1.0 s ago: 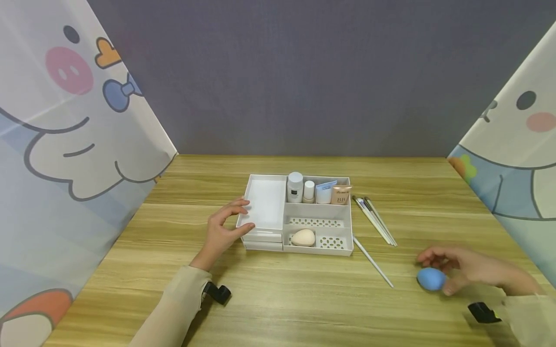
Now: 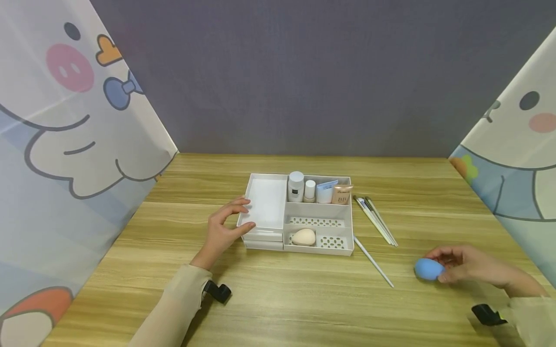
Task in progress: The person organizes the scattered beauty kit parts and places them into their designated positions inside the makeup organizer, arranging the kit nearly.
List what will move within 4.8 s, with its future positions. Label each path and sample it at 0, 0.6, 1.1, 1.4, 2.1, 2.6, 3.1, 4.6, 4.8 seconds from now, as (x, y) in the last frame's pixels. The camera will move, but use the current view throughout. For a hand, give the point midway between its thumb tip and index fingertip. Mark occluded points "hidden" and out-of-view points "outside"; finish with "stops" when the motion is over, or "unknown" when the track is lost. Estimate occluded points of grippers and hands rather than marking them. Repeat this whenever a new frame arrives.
blue makeup sponge: (429, 269) (418, 224) (398, 212) (385, 213) (363, 217) (349, 222) (338, 228) (333, 239) (334, 239)
right hand: (441, 273) (426, 228) (404, 213) (391, 212) (368, 213) (353, 227) (342, 236) (334, 244) (337, 241)

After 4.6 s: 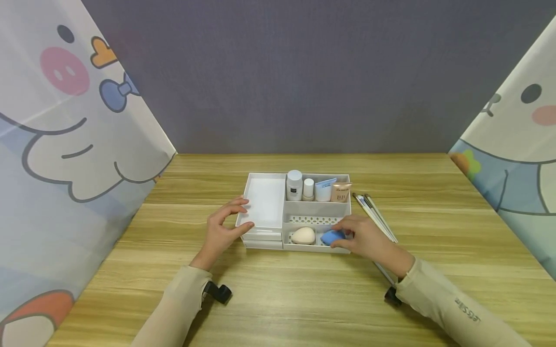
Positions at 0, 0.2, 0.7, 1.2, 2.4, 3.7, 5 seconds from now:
pale blue makeup brush: (378, 265) (378, 265) (378, 265) (378, 265) (375, 257) (388, 220) (338, 193)
right hand: (333, 243) (337, 240) (354, 233) (367, 238) (382, 268) (393, 230) (340, 203)

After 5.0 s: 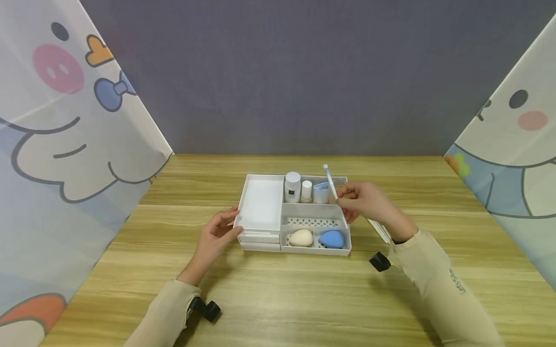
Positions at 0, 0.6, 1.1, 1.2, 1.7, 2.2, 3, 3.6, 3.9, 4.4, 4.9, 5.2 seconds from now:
pale blue makeup brush: (336, 196) (302, 196) (276, 193) (273, 193) (264, 194) (260, 200) (251, 205) stops
right hand: (339, 205) (303, 205) (275, 202) (271, 201) (260, 201) (258, 209) (257, 208) (261, 200) (272, 195) (299, 192) (324, 194) (340, 193)

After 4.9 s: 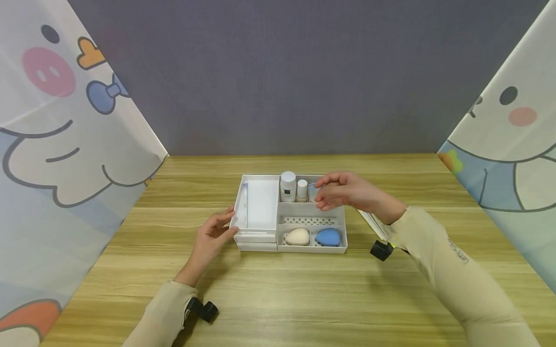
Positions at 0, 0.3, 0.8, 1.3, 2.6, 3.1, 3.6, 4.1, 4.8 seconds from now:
right hand: (319, 192) (335, 192) (356, 192) (366, 198) (360, 217) (354, 220) (355, 221) (356, 218) (360, 207)

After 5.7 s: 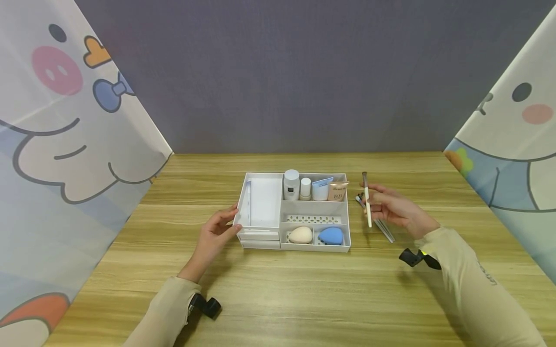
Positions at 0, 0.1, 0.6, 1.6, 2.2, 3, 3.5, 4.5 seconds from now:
cream-handled makeup brush: (367, 200) (367, 200) (365, 193) (334, 187) (312, 189) (284, 195) (270, 194) (260, 196)
right hand: (367, 194) (367, 194) (364, 186) (333, 177) (310, 180) (284, 188) (268, 188) (257, 194)

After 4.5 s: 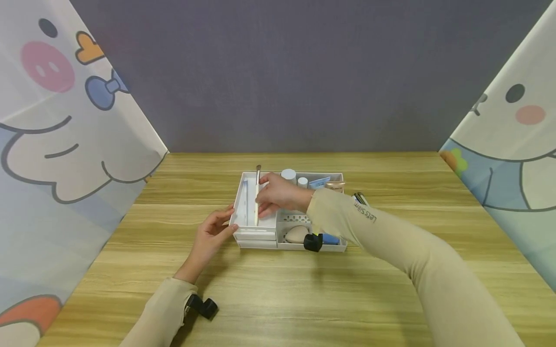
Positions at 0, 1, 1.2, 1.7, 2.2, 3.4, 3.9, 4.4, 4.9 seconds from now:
right hand: (254, 194) (250, 196) (251, 194) (260, 190) (276, 197) (325, 218) (347, 217) (366, 213) (373, 210)

